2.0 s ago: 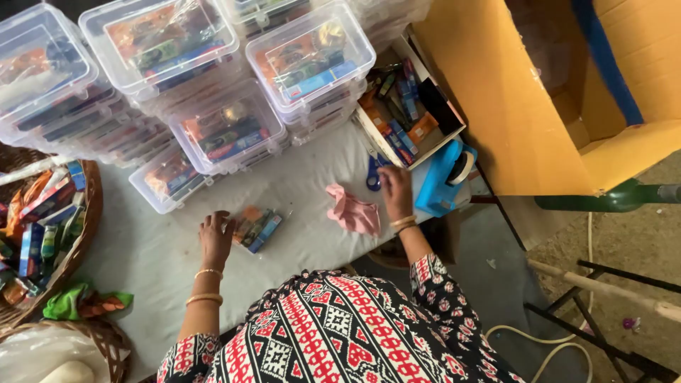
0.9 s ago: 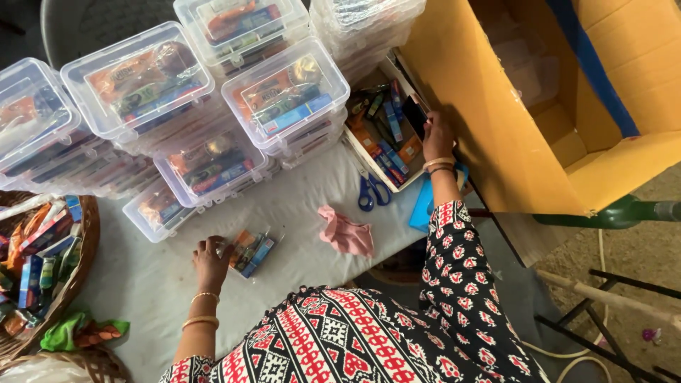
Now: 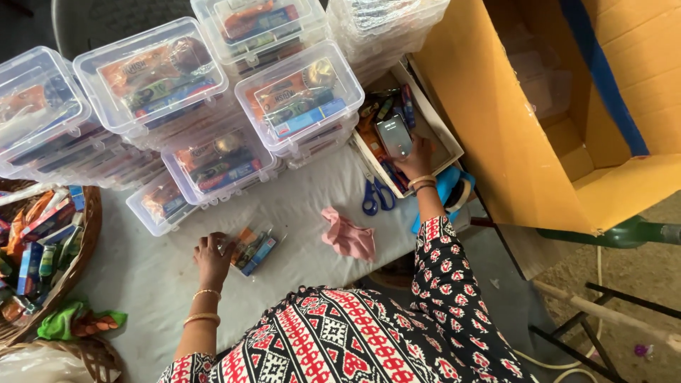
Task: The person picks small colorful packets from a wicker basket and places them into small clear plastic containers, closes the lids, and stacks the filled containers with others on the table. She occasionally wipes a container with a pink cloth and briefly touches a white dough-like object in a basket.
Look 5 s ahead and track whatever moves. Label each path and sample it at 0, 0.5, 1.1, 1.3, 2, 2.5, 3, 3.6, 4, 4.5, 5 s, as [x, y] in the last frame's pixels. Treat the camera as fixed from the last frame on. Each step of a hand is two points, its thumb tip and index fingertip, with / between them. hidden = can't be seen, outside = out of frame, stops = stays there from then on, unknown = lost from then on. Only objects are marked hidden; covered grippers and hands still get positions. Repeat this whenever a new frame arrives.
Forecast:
black smartphone: [395, 138] [396, 139] [427, 126] [424, 125] [443, 138] stops
left hand: [234, 243]/[223, 235] [234, 244]/[224, 234] [235, 244]/[224, 234] [233, 244]/[222, 236] [225, 242]/[212, 233] [232, 235]/[218, 224] [287, 262]/[288, 243] [296, 269]/[309, 242] [299, 265]/[309, 252] [306, 261]/[312, 250] [300, 262]/[313, 247]
right hand: [384, 158]/[410, 132] [388, 159]/[414, 132] [428, 139]/[446, 112] [423, 143]/[440, 116] [542, 118]/[559, 109] [543, 117]/[536, 125] [536, 112]/[529, 120] [568, 96]/[572, 94] [524, 100]/[534, 75] [521, 102]/[511, 77] [503, 114]/[520, 84]

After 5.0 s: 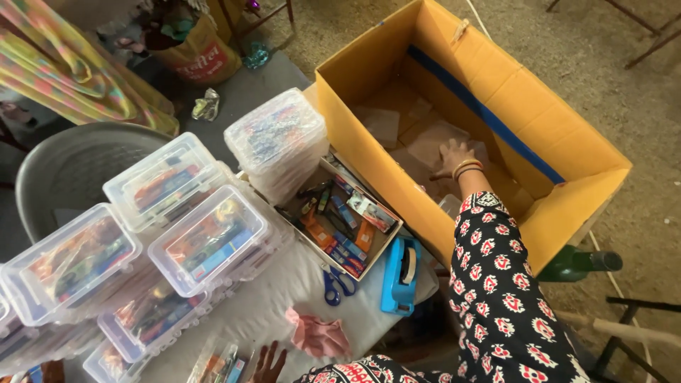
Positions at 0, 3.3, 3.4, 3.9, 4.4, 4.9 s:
pink cloth: [318, 335] [318, 335] [318, 335] [318, 335] [316, 334] outside
small clear hinged plastic container: hidden [384, 260] [327, 307] outside outside outside
left hand: [277, 363]/[288, 343] [277, 381]/[284, 356] outside/[248, 360] outside outside outside
right hand: [433, 180]/[440, 152] [402, 298]/[396, 284] [355, 299]/[351, 288] [295, 318]/[290, 293] [322, 297]/[322, 289] outside

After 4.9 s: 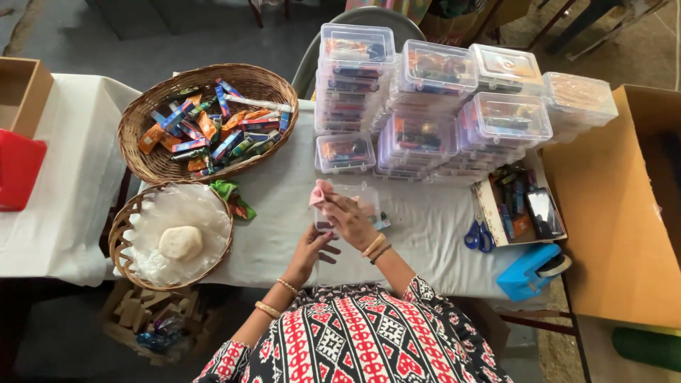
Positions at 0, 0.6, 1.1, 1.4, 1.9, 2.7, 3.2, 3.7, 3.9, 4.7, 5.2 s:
pink cloth: [320, 195] [340, 229] [327, 243] [353, 230] [341, 237] [343, 246] [356, 182] [389, 197] [362, 205] [374, 249] [416, 226]
small clear hinged plastic container: [347, 212] [334, 237] [345, 228] [343, 232] [321, 241] [320, 232] [334, 245] [333, 231] [339, 250] [312, 222] [317, 217]
left hand: [329, 236]/[331, 228] [313, 231]/[316, 224] [316, 220]/[317, 213] [317, 228]/[318, 221] [295, 229]/[297, 222] [281, 220]/[289, 221] [309, 229]/[315, 224] [302, 230]/[301, 219] [314, 243]/[317, 234] [285, 219]/[290, 217] [295, 217]/[277, 206]
right hand: [328, 220]/[321, 207] [343, 236]/[337, 226] [326, 260]/[318, 245] [347, 255]/[347, 248] [342, 246]/[339, 238] [362, 231]/[352, 233] [343, 205]/[346, 188] [393, 196]/[392, 190] [368, 211]/[362, 203] [374, 246]/[370, 245] [414, 234]/[419, 218]

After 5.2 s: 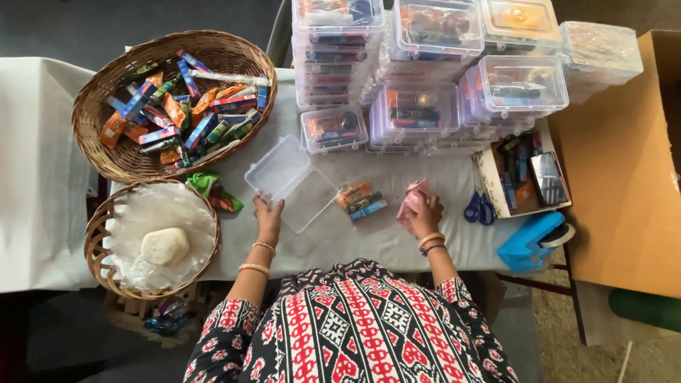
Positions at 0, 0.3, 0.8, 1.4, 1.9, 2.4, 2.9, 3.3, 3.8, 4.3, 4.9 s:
pink cloth: [413, 201] [418, 207] [418, 207] [418, 207] [418, 207] [418, 207] [418, 207] [418, 207] [418, 207] [418, 207] [391, 210]
clear bag of colorful packets: [362, 202] [362, 202] [363, 204] [348, 182] [306, 201] [312, 202] [310, 203] [314, 206] [313, 210] [317, 210] [299, 207]
left hand: [283, 201]/[263, 189] [285, 217]/[256, 198] [299, 237]/[303, 229] [291, 239]/[302, 229] [293, 235]/[300, 221] [306, 218]/[301, 192] [303, 220]/[302, 194] [309, 226]/[304, 193] [310, 233]/[306, 196] [306, 225]/[306, 195] [278, 200]/[258, 183]
right hand: [410, 208]/[415, 192] [378, 200]/[388, 182] [370, 204]/[386, 198] [362, 179]/[365, 172] [319, 193]/[320, 183] [327, 196]/[330, 166] [319, 211]/[308, 182] [322, 191]/[312, 184] [332, 203]/[315, 187] [345, 222]/[338, 207] [392, 204]/[391, 197]

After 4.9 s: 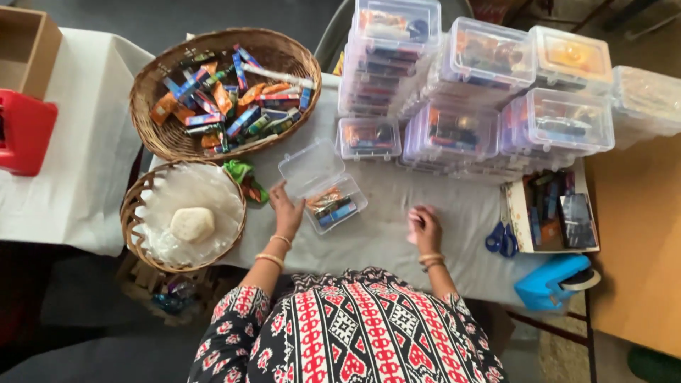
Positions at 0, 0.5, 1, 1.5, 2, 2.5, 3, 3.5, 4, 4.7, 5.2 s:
pink cloth: [414, 223] [357, 186] [332, 182] [373, 180] [346, 191] [315, 198] [365, 193] [356, 225] [349, 241] [331, 212] [336, 211]
clear bag of colorful packets: [332, 207] [332, 207] [332, 207] [339, 206] [333, 207] [339, 204] [336, 211] [336, 207] [345, 206] [338, 237] [343, 241]
small clear hinged plastic container: [336, 204] [331, 204] [332, 203] [341, 199] [337, 203] [343, 202] [339, 206] [338, 202] [348, 203] [340, 233] [343, 238]
left hand: [304, 199]/[287, 180] [300, 190]/[286, 175] [303, 195]/[292, 180] [315, 214]/[315, 200] [332, 221]/[305, 195] [329, 226]/[305, 197] [330, 231]/[310, 206] [331, 227]/[310, 217] [327, 221]/[311, 206] [330, 243]/[324, 216] [330, 247]/[325, 218]
right hand: [415, 218]/[415, 210] [337, 207]/[333, 191] [324, 204]/[314, 193] [377, 182]/[378, 172] [354, 200]/[347, 192] [318, 221]/[307, 206] [362, 198]/[367, 181] [357, 222]/[363, 207] [362, 225]/[355, 223] [333, 232]/[331, 219] [340, 220]/[337, 212]

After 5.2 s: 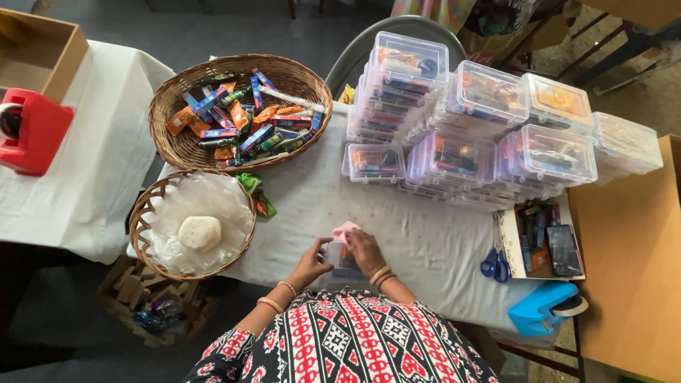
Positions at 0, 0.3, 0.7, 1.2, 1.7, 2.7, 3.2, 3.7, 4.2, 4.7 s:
pink cloth: [346, 231] [363, 237] [413, 266] [417, 267] [411, 262] [410, 261] [374, 244] [380, 241] [388, 249] [385, 244]
clear bag of colorful packets: [348, 262] [354, 262] [354, 240] [354, 240] [354, 240] [356, 233] [358, 240] [359, 240] [362, 244] [363, 229]
small clear hinged plastic container: [347, 260] [351, 262] [353, 239] [353, 239] [353, 239] [355, 234] [356, 240] [357, 240] [360, 243] [361, 229]
left hand: [334, 268]/[331, 239] [332, 267]/[329, 239] [328, 250]/[319, 226] [353, 207]/[346, 189] [359, 179]/[344, 168] [338, 256]/[332, 218] [340, 254]/[327, 229] [340, 255]/[328, 229] [340, 257]/[331, 230] [351, 253]/[325, 226]
right hand: [347, 241]/[345, 233] [367, 240]/[369, 237] [419, 265]/[421, 259] [421, 266]/[423, 258] [417, 263]/[419, 255] [417, 261]/[418, 254] [366, 257]/[358, 245] [380, 253]/[376, 238] [388, 256]/[383, 249] [386, 239]/[389, 231]

